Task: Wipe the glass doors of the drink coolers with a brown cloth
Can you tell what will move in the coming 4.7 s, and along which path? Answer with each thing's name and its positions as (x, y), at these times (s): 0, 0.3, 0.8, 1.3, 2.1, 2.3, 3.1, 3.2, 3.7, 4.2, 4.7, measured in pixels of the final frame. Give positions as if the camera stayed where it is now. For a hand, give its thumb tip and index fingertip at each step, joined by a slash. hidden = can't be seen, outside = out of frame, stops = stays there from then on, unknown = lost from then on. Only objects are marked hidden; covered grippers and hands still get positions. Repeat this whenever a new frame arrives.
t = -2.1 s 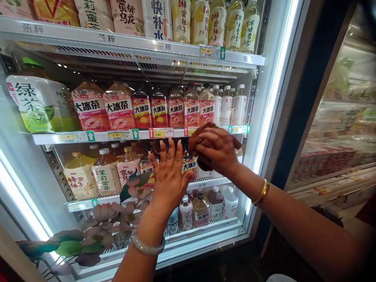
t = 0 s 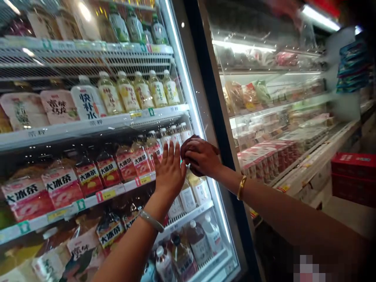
brown cloth: (196, 152) (205, 146) (187, 160) (177, 133) (175, 149) (170, 140) (165, 147) (166, 143) (166, 147) (160, 139) (164, 144)
left hand: (184, 161)/(178, 144) (183, 158)/(177, 138) (194, 166)/(193, 137) (183, 136)/(184, 128) (178, 155)/(182, 149) (175, 147)/(177, 139) (170, 150)/(171, 143) (172, 144)/(171, 137) (171, 153)/(174, 144) (169, 143)/(167, 138) (168, 145)/(168, 140)
right hand: (189, 156)/(186, 153) (197, 144)/(194, 140) (194, 135)/(184, 126) (186, 131)/(181, 120) (187, 142)/(181, 132) (186, 142)/(181, 130) (186, 142)/(181, 130) (186, 142)/(181, 130) (186, 142)/(180, 131) (184, 143)/(178, 131) (175, 138)/(174, 124)

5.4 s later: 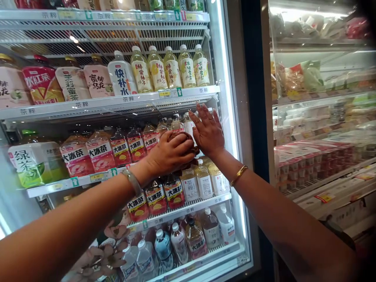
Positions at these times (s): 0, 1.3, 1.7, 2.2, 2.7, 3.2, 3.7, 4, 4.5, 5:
brown cloth: (183, 147) (171, 145) (166, 136) (158, 136) (132, 134) (132, 138) (127, 146) (109, 135) (107, 134) (103, 144)
left hand: (191, 157)/(192, 153) (177, 149)/(178, 145) (171, 140)/(171, 135) (162, 135)/(160, 129) (143, 137)/(141, 129) (139, 139)/(134, 131) (134, 150)/(132, 144) (122, 143)/(119, 134) (119, 140)/(116, 131) (118, 151)/(117, 143)

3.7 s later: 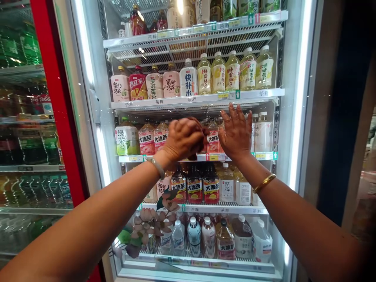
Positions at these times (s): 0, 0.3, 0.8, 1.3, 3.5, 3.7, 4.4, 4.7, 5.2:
brown cloth: (194, 136) (183, 126) (181, 125) (177, 132) (155, 132) (156, 144) (142, 158) (136, 164) (126, 171)
left hand: (198, 140)/(199, 135) (190, 133)/(190, 126) (188, 131)/(187, 123) (186, 139)/(186, 132) (161, 137)/(160, 129) (159, 152)/(159, 146) unknown
right hand: (220, 129)/(220, 111) (220, 129)/(220, 111) (220, 129)/(220, 111) (192, 130)/(190, 115) (178, 133)/(176, 117) (170, 135)/(167, 118) (170, 137)/(166, 120) stops

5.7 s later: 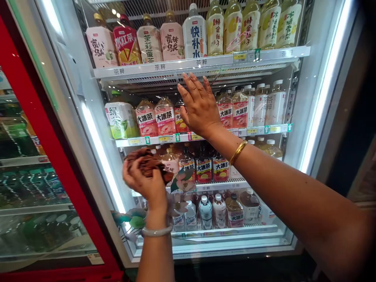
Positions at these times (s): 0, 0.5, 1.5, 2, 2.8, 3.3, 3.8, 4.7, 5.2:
brown cloth: (147, 166) (165, 160) (202, 160) (218, 158) (241, 156) (263, 152) (274, 151) (298, 159) (304, 163)
left hand: (156, 166)/(148, 158) (175, 162)/(169, 153) (209, 165)/(211, 158) (225, 164)/(225, 157) (237, 165)/(225, 149) (238, 173)/(223, 153) (251, 176)/(240, 155) (254, 179)/(239, 158) (251, 185)/(243, 167)
right hand: (184, 108)/(174, 83) (185, 112)/(176, 91) (235, 161)/(231, 148) (257, 152)/(255, 139) (229, 173)/(228, 157) (250, 163)/(256, 147) (260, 161)/(264, 148) (283, 166)/(291, 154) (285, 168)/(299, 158)

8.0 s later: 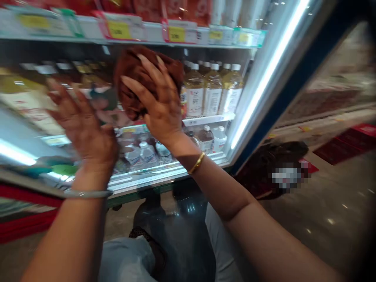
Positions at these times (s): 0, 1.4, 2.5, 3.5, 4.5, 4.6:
brown cloth: (148, 81) (57, 89) outside (122, 126) (183, 104) (198, 109)
right hand: (143, 101)/(128, 82) (63, 122)/(48, 115) (5, 151)/outside (128, 138)/(120, 143) (178, 121)/(169, 115) (191, 121)/(184, 115)

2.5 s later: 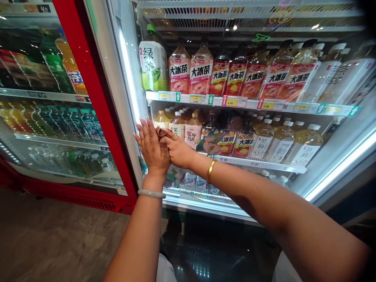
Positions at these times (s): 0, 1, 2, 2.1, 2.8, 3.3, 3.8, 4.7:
brown cloth: (163, 138) (218, 153) (268, 149) (282, 156) (334, 133) (352, 143) (342, 148) (294, 137)
left hand: (166, 140)/(148, 118) (219, 152)/(209, 127) (270, 154)/(263, 126) (274, 155)/(266, 126) (281, 158)/(277, 132) (283, 157)/(280, 133) unknown
right hand: (160, 151)/(155, 147) (219, 162)/(213, 164) (260, 161)/(256, 154) (270, 164)/(267, 158) (309, 143)/(318, 129) (326, 145)/(343, 133) (320, 150)/(328, 139) (286, 146)/(284, 138)

